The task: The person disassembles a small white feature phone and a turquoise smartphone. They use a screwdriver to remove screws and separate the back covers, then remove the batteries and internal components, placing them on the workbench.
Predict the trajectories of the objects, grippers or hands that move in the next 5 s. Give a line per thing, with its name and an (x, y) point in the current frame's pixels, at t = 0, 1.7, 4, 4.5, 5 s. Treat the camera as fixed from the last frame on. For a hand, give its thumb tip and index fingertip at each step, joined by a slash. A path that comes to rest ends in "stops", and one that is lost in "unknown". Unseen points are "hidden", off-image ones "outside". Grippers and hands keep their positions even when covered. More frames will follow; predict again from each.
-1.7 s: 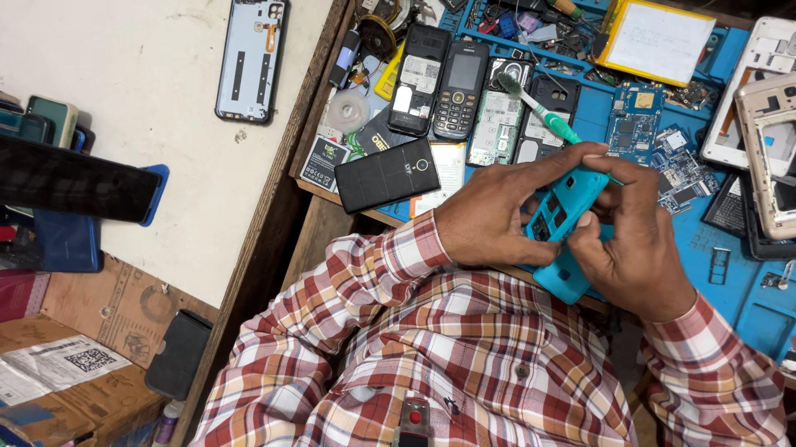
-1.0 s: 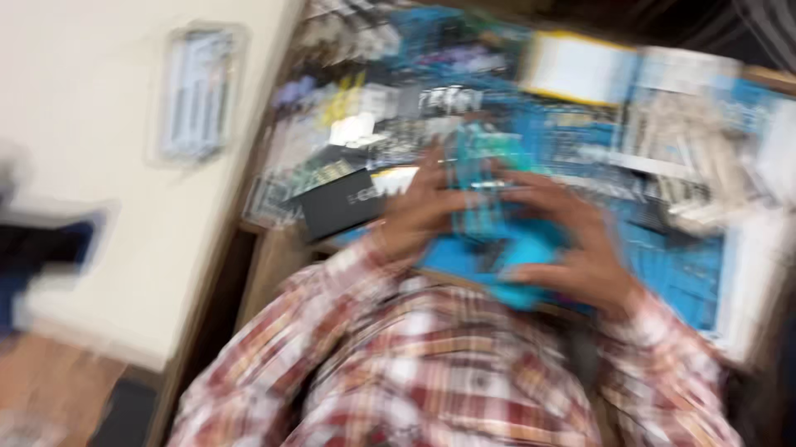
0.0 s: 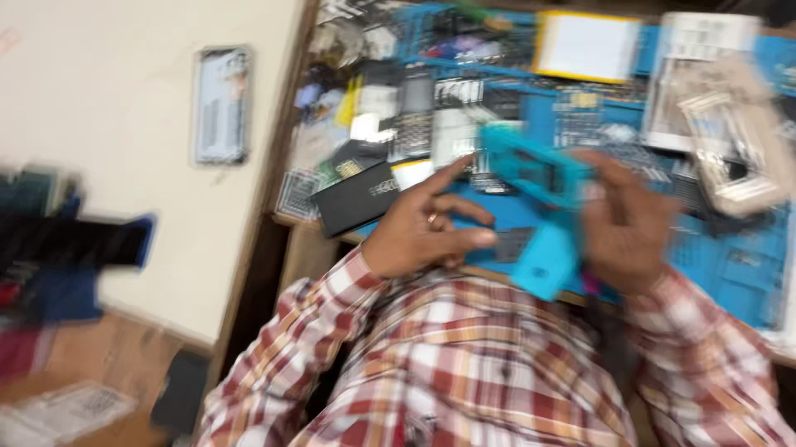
turquoise phone front housing with keypad: (532, 168) (591, 151) (605, 164) (578, 149) (606, 141)
turquoise inner phone frame: (532, 168) (593, 149) (606, 163) (580, 147) (606, 139)
black LYF smartphone: (358, 197) (358, 197) (401, 142) (631, 259) (300, 111)
left hand: (477, 234)/(463, 153) (324, 52)/outside (431, 192)/(420, 110) (587, 314)/(637, 225) (316, 149)/(280, 94)
right hand: (587, 184)/(578, 156) (719, 271)/(621, 247) (678, 184)/(671, 131) (693, 357)/(643, 322) (663, 191)/(624, 178)

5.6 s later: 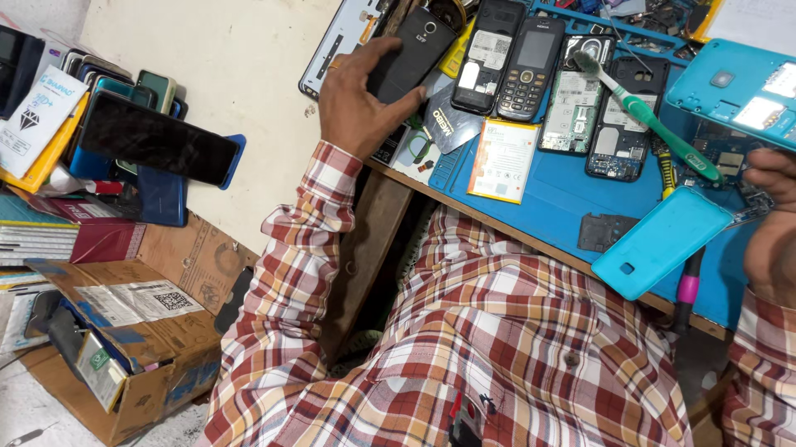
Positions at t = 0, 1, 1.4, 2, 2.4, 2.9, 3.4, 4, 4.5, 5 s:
turquoise phone front housing with keypad: (744, 94) outside outside outside (740, 182) (748, 198) (701, 194) (708, 174) (683, 182) (683, 182)
turquoise inner phone frame: (744, 92) outside outside outside (747, 184) (753, 194) (709, 194) (711, 172) (688, 178) (686, 178)
black LYF smartphone: (409, 56) (440, 76) stops
white battery with orange stripe: (504, 160) (514, 140) outside hidden hidden hidden hidden hidden hidden hidden
left hand: (420, 94)/(395, 43) (601, 191)/(620, 80) outside outside (746, 237)/(794, 139) (741, 226)/(759, 148) (705, 159)/(714, 128) (726, 207)/(741, 121) (708, 203)/(729, 116) (707, 190)/(722, 112)
right hand: outside/(775, 160) outside outside outside outside outside outside (774, 170)/(770, 133) (735, 179)/(755, 135) (724, 171)/(756, 126)

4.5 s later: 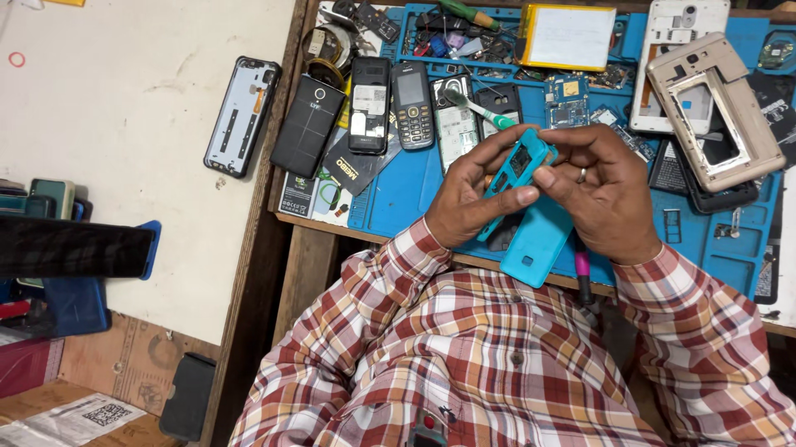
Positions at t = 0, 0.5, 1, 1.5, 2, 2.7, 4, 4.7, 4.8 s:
turquoise phone front housing with keypad: (514, 184) (515, 184) (493, 200) (488, 174) (468, 190) (478, 201) stops
turquoise inner phone frame: (516, 180) (516, 180) (495, 199) (500, 175) (474, 188) (486, 197) stops
turquoise back cover: (539, 241) (539, 241) (539, 241) (539, 241) (556, 244) (425, 251) stops
pink and black screwdriver: (582, 264) (582, 264) (582, 264) (582, 264) (582, 264) (692, 258) (576, 280) (550, 287) (557, 282)
left hand: (531, 197)/(531, 127) (529, 187)/(525, 125) (510, 192)/(520, 152) (471, 170)/(455, 117) (467, 171)/(457, 125) (477, 180)/(473, 139) (488, 189)/(466, 151) stops
right hand: (545, 174)/(548, 139) (538, 169)/(548, 132) (570, 183)/(577, 149) (509, 220)/(526, 192) (598, 295)/(567, 266) (607, 258)/(625, 236) (531, 253)/(558, 247) (513, 255)/(527, 250) (517, 251)/(532, 245)

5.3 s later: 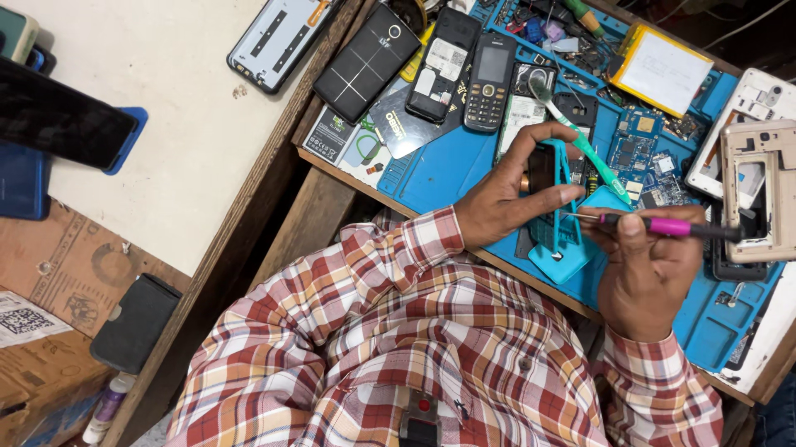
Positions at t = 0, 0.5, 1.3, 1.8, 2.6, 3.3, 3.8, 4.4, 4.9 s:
turquoise phone front housing with keypad: (544, 199) (553, 207) (559, 213) (561, 215) (578, 213) (571, 216) (587, 216) (580, 222) (535, 179)
turquoise inner phone frame: (561, 199) (571, 207) (576, 213) (579, 215) (593, 215) (588, 216) (602, 217) (599, 219) (584, 166)
pink and black screwdriver: (669, 227) (653, 269) (621, 287) (684, 242) (695, 341) (685, 336) (667, 326) (660, 314) (711, 229)
left hand: (569, 195)/(570, 136) (577, 209)/(582, 145) (580, 217)/(589, 161) (581, 217)/(595, 154) (579, 250)/(614, 161) (573, 249)/(610, 173) (579, 249)/(611, 182) (571, 250)/(610, 187) (541, 161)/(553, 96)
right hand: (630, 218)/(641, 224) (613, 240)/(644, 236) (588, 248)/(624, 251) (637, 222)/(668, 223) (646, 305)/(691, 299) (636, 292)/(677, 286) (629, 271)/(655, 269) (601, 275)/(624, 266) (670, 224)/(680, 208)

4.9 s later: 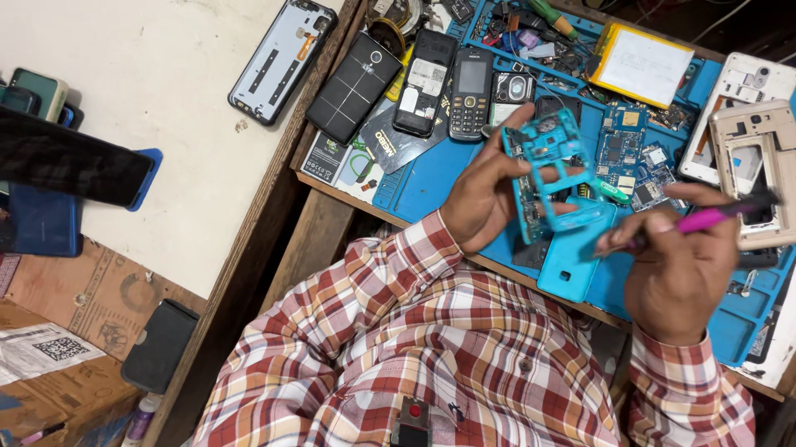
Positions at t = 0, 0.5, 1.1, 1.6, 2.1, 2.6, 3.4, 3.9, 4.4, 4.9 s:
turquoise phone front housing with keypad: (522, 186) (522, 195) (506, 188) (495, 170) (487, 165) (480, 165) (490, 167) (496, 178) (535, 179) (516, 185)
turquoise inner phone frame: (562, 170) (587, 196) (636, 186) stops
teal phone circuit board: (526, 186) (524, 195) (506, 188) (494, 171) (486, 165) (479, 165) (491, 167) (498, 178) (539, 182) (557, 190)
pink and black screwdriver: (703, 220) (664, 224) (652, 297) (609, 290) (576, 285) (628, 290) (599, 202) (617, 214) (557, 207) hidden
green and white toothbrush: (599, 186) (599, 186) (599, 186) (599, 186) (599, 186) (599, 186) (574, 165) (610, 164) (602, 165) (602, 165)
left hand: (524, 169)/(532, 104) (531, 144)/(579, 124) (484, 117)/(554, 123) (464, 103)/(536, 125) (456, 104)/(520, 122) (449, 101)/(517, 126) (464, 111)/(518, 112) (480, 119)/(539, 127) (546, 171)/(556, 122) (526, 134)/(560, 129)
right hand: (661, 218)/(670, 201) (612, 218)/(637, 202) (598, 287)/(610, 258) (536, 389)/(517, 335) (560, 309)/(575, 257) (588, 290)/(610, 259) (596, 207)/(605, 189) (598, 215)/(621, 202) (518, 245)/(568, 173) (544, 239)/(545, 193)

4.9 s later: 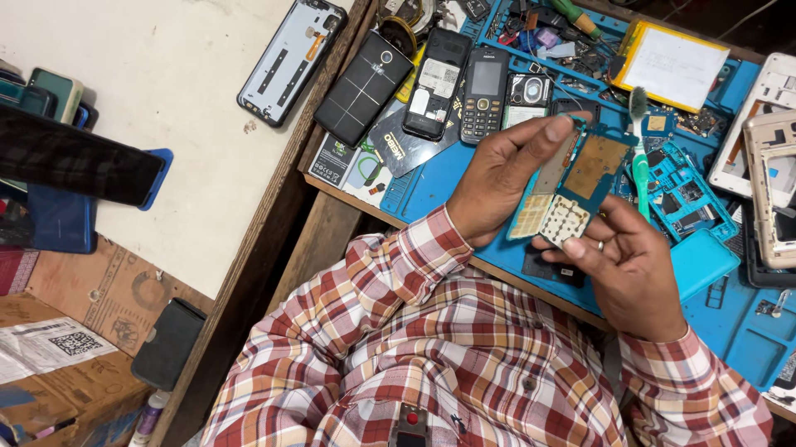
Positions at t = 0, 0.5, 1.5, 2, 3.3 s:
turquoise phone front housing with keypad: (542, 184) (537, 173) (484, 181) (464, 170) (464, 170)
teal phone circuit board: (585, 189) (597, 191) (598, 186) (600, 184) (590, 186)
left hand: (555, 129)/(591, 123) (521, 105)/(570, 114) (518, 137)/(505, 115) (566, 193)/(560, 129) (560, 171)/(553, 124)
right hand: (570, 240)/(571, 192) (595, 242)/(586, 194) (579, 231)/(614, 201) (635, 224)/(595, 203) (648, 209)/(590, 199)

